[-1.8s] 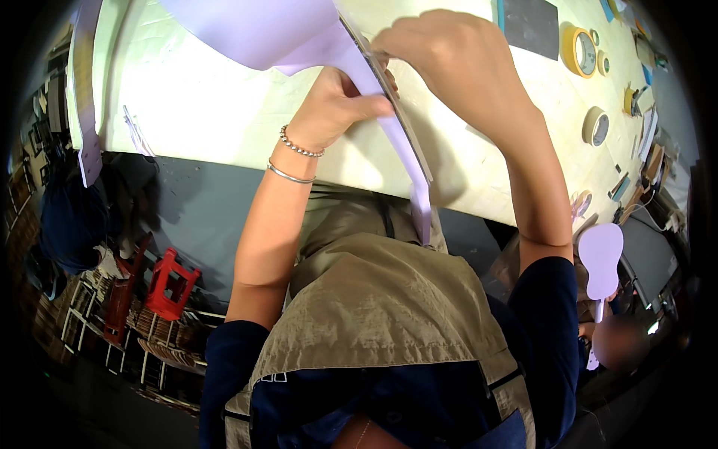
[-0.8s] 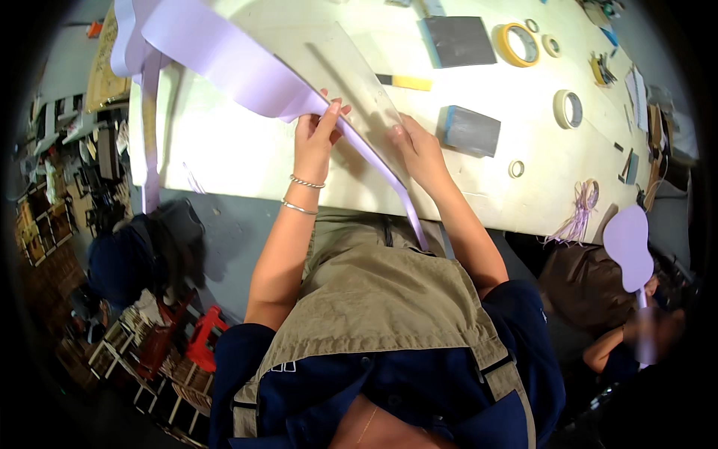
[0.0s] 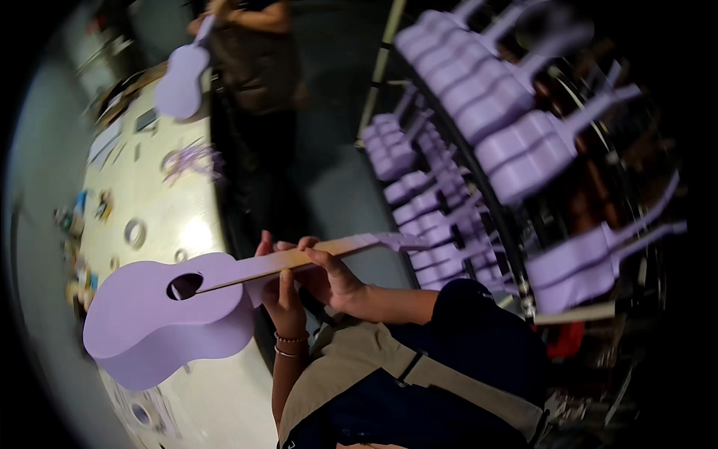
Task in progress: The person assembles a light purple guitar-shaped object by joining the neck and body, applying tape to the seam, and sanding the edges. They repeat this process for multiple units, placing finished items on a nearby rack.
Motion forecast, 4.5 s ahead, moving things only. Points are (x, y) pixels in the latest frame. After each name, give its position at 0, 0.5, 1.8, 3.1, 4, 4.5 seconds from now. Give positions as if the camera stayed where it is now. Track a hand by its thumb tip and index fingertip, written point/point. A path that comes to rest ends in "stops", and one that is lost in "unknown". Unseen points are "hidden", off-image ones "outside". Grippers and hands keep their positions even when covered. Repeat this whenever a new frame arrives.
light purple ukulele: (230, 297) (420, 196) (580, 218) (575, 229) hidden hidden
light purple ukulele: (555, 135) (555, 135) (555, 135) (587, 159) (236, 340) (250, 395)
left hand: (281, 267)/(266, 242) (378, 287)/(378, 263) (338, 252)/(342, 244) (326, 270)/(326, 261) (187, 424)/(183, 407) outside
right hand: (311, 253)/(306, 245) (475, 179)/(482, 190) (618, 165)/(619, 170) (605, 105)/(612, 119) (208, 241)/(197, 220) (196, 282)/(202, 311)

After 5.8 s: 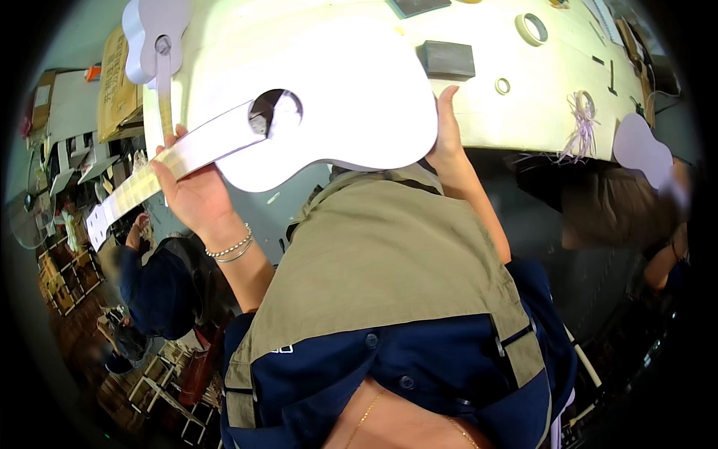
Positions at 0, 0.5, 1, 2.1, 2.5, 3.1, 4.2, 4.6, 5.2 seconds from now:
light purple ukulele: (258, 121) (285, 113) (289, 114) (290, 119) (290, 119) (291, 116) (317, 122) (268, 153) (279, 179)
left hand: (150, 165)/(162, 146) (145, 169)/(155, 126) (145, 170)/(156, 123) (169, 158)/(173, 126) (169, 160)/(171, 127) (173, 145)/(177, 115) (196, 216)/(179, 142) (170, 213)/(172, 195) (246, 182)/(254, 165)

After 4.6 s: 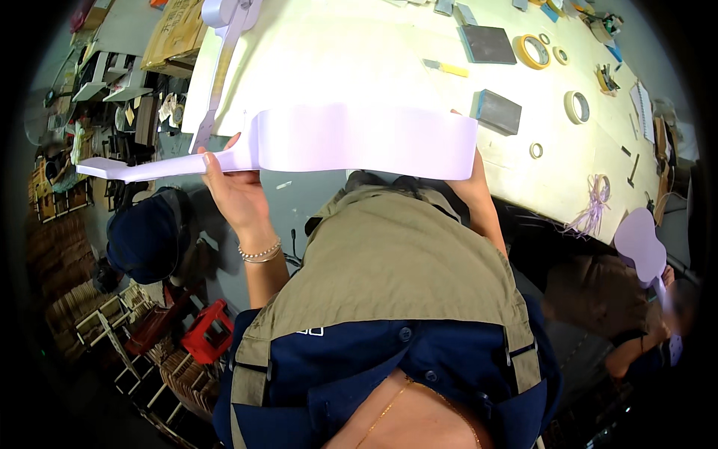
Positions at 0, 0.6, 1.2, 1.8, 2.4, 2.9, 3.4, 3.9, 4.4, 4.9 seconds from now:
light purple ukulele: (309, 139) (307, 166) (293, 158) (323, 123) (346, 97) (319, 99) (296, 108) (291, 132) (290, 127) (317, 126)
left hand: (206, 159)/(210, 143) (282, 158)/(293, 146) (194, 152)/(197, 139) (257, 110)/(232, 62) (321, 82)/(272, 37) (293, 110)/(241, 50) (241, 94)/(245, 65) (215, 137)/(228, 125) (205, 147)/(224, 132) (223, 138)/(237, 114)
right hand: (429, 158)/(451, 115) (379, 215)/(376, 111) (389, 159)/(420, 90) (405, 147)/(437, 84) (385, 143)/(425, 75) (372, 142)/(405, 72) (375, 127)/(419, 65) (456, 117)/(419, 103) (466, 117)/(423, 104) (478, 131)/(442, 112)

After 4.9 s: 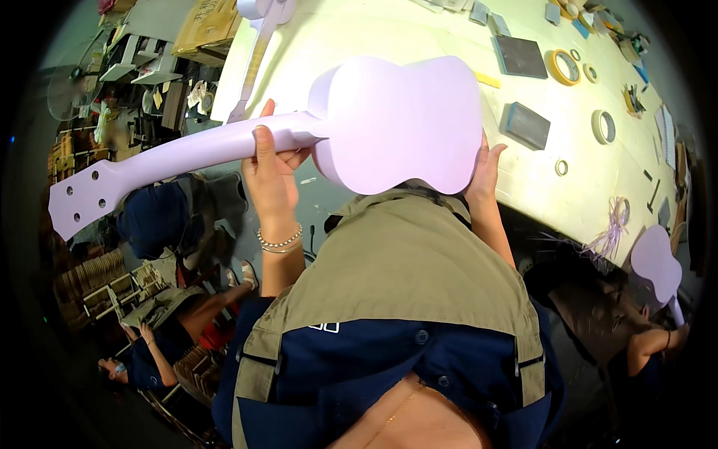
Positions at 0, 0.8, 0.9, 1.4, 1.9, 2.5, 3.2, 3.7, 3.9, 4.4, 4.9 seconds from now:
light purple ukulele: (348, 126) (392, 121) (395, 113) (391, 110) (388, 110) (371, 122) (251, 138) (212, 169) (216, 162) (182, 169) (337, 116)
left hand: (254, 130)/(269, 107) (291, 109)/(274, 71) (262, 114)/(256, 72) (249, 115)/(255, 69) (243, 119)/(251, 70) (255, 121)/(253, 68) (215, 93)/(202, 71) (196, 113)/(165, 104) (201, 114)/(169, 103) (116, 148)/(87, 129) (108, 149)/(83, 90)
right hand: (505, 142)/(471, 121) (508, 141)/(490, 123) (514, 132)/(491, 115) (504, 128)/(480, 109) (497, 123)/(472, 106) unknown

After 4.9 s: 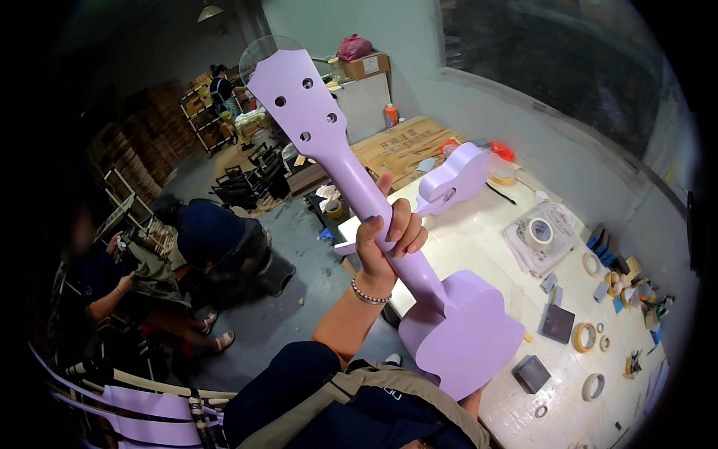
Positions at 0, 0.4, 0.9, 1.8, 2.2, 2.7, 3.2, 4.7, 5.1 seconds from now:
light purple ukulele: (442, 305) (462, 311) (450, 285) (486, 301) (486, 300) (474, 298) (467, 294) (476, 291) (480, 303)
small thin masking tape roll: (541, 411) (541, 411) (541, 411) (492, 280) (501, 297) (518, 267) (533, 233) (473, 255) (487, 253)
short strip of masking tape: hidden hidden hidden hidden (505, 280) (543, 280) (504, 243) (433, 78) (442, 76)
left hand: (376, 218)/(389, 170) (415, 206)/(427, 171) (436, 189)/(419, 163) (501, 282)/(504, 271) (498, 280)/(498, 272) (480, 262)/(475, 256) (465, 257)/(478, 232) (481, 264)/(479, 254) (486, 271)/(481, 262)
right hand: (489, 342)/(477, 327) (482, 350)/(476, 338) (515, 410)/(519, 411) (503, 300)/(512, 292) (511, 287)/(515, 284) (548, 273)/(567, 257) (507, 250)/(517, 246) (491, 278)/(502, 258) (515, 271)/(513, 269)

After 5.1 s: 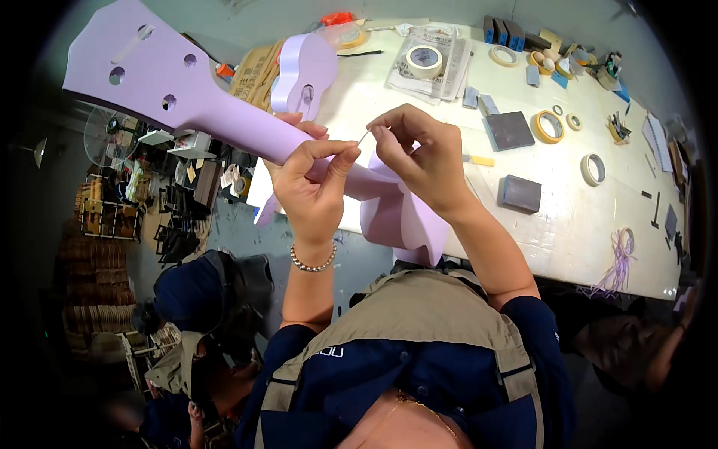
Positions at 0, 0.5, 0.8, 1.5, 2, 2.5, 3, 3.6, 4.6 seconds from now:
light purple ukulele: (379, 189) (371, 192) (378, 182) (351, 156) (353, 197) (358, 206) (356, 206) (357, 210) (360, 198)
small thin masking tape roll: (370, 118) (390, 102) (497, 113) (551, 185) (478, 201) (448, 207) (400, 190) (423, 185) (378, 202)
short strip of masking tape: (129, 47) (118, 65) (133, 38) hidden hidden hidden hidden hidden hidden
short strip of masking tape: (363, 137) (348, 150) (467, 110) (535, 175) (439, 227) (412, 243) (361, 240) (368, 237) hidden
left hand: (357, 151)/(343, 147) (336, 150)/(324, 140) (313, 152)/(232, 134) (246, 141)/(270, 144) (243, 187)/(262, 191) (253, 192)/(272, 196) (252, 193)/(272, 197) (254, 196)/(272, 200) (377, 217)/(366, 204)
right hand: (397, 122)/(393, 121) (364, 153)/(369, 132) (472, 122)/(474, 120) (537, 188)/(534, 186) (451, 224)/(452, 223) (423, 236)/(424, 236) (373, 234)/(378, 230) (375, 232)/(395, 216) (381, 228)/(383, 207)

